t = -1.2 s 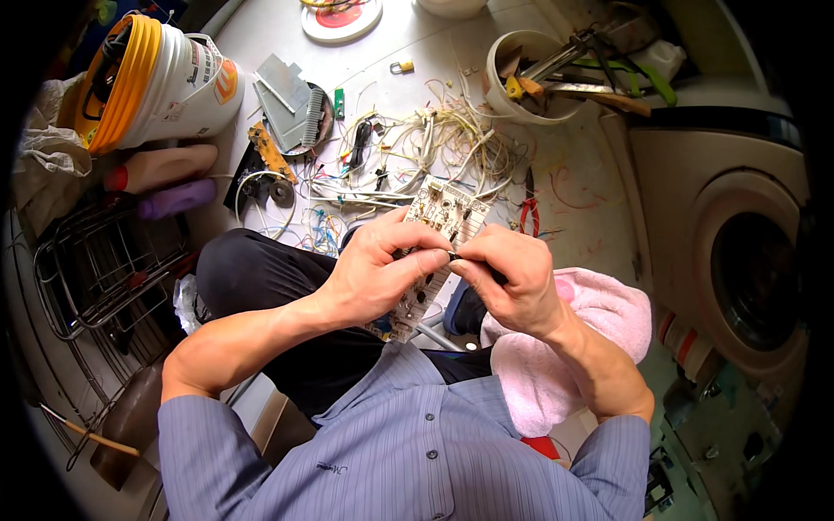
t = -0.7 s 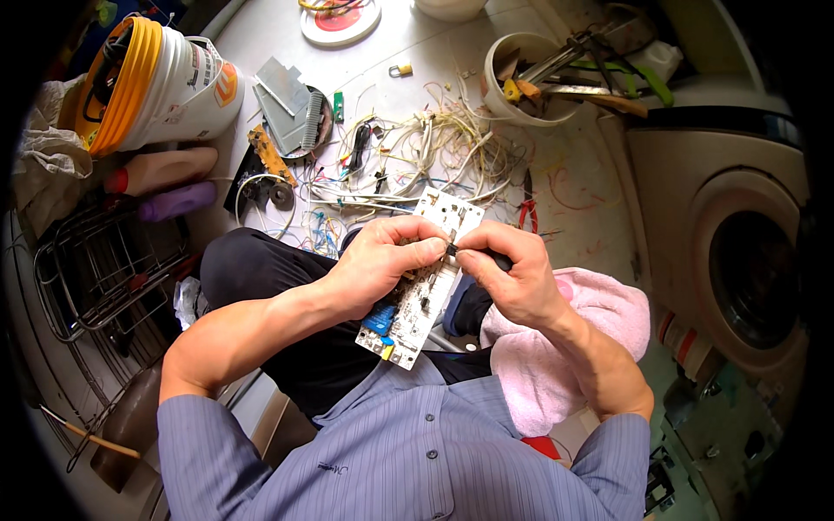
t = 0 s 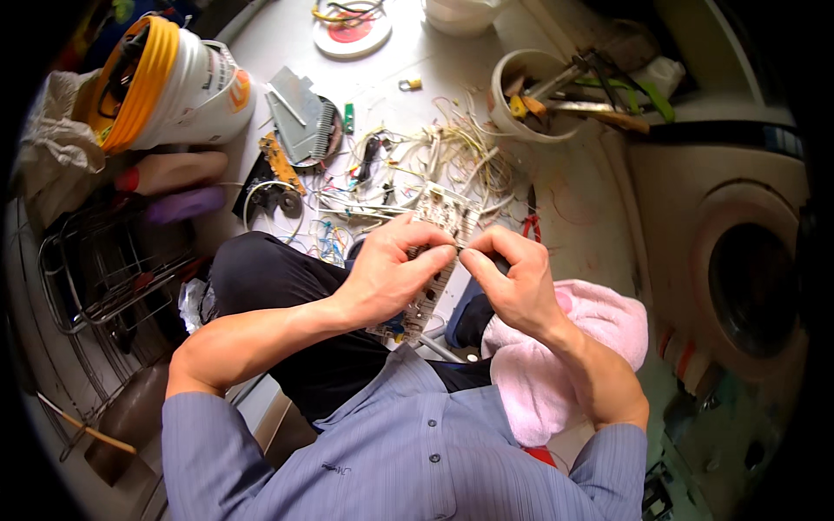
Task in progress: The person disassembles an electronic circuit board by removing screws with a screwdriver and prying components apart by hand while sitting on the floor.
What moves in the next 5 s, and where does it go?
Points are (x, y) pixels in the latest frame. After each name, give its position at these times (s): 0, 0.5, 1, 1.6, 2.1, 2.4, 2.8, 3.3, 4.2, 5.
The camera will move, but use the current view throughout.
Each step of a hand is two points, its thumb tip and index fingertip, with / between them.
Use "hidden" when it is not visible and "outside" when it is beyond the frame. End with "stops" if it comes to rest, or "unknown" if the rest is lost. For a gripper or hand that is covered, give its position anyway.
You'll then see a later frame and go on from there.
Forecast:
white circuit board: (425, 264) (207, 144) (312, 208) (292, 167) (355, 97) (446, 188) (451, 179) (447, 182) (390, 101) (423, 70)
left hand: (449, 256)/(449, 251) (186, 114)/(193, 109) (299, 182)/(300, 181) (290, 152)/(289, 141) (356, 63)/(372, 42) (453, 158)/(467, 135) (462, 165)/(455, 115) (429, 129)/(413, 99) (385, 50)/(429, 67) (433, 18)/(455, 26)
right hand: (468, 255)/(475, 255) (484, 233)/(481, 232) (470, 241)/(471, 239) (459, 234)/(460, 232) (471, 207)/(467, 202) (481, 217)/(473, 210) (495, 201)/(491, 191) (475, 203)/(473, 196) (439, 237)/(441, 246) (671, 200)/(666, 199)

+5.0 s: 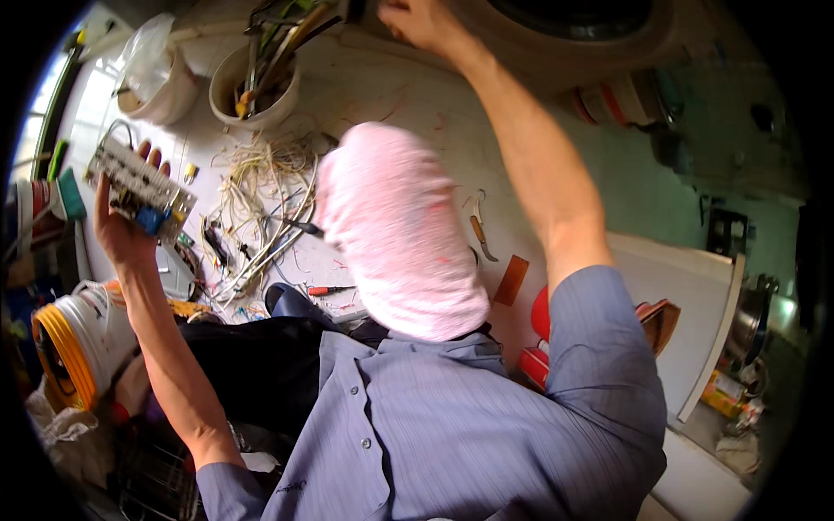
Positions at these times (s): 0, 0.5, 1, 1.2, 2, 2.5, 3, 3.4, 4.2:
white circuit board: (141, 188) (152, 210) (150, 228) (168, 231) (202, 238) (217, 243) (232, 229) (229, 227) (240, 215)
red and black combination pliers: hidden (451, 302) (447, 304) (448, 302) (533, 196) (303, 275) (282, 248) (278, 228) (278, 232)
wooden-handled hammer: hidden (446, 258) (458, 276) (458, 276) hidden hidden hidden hidden hidden
left hand: (109, 169)/(133, 144) (128, 185)/(146, 170) (134, 204)/(151, 194) (138, 212)/(157, 200) (155, 223)/(187, 189) (173, 223)/(208, 200) (185, 206)/(226, 185) (185, 204)/(231, 190) (207, 199)/(246, 185)
right hand: (387, 22)/(391, 25) (453, 257)/(453, 259) (446, 312)/(449, 308) (442, 294)/(447, 291) (539, 157)/(519, 164) (347, 269)/(349, 264) (338, 234)/(327, 216) (339, 205)/(333, 193) (339, 212)/(337, 203)

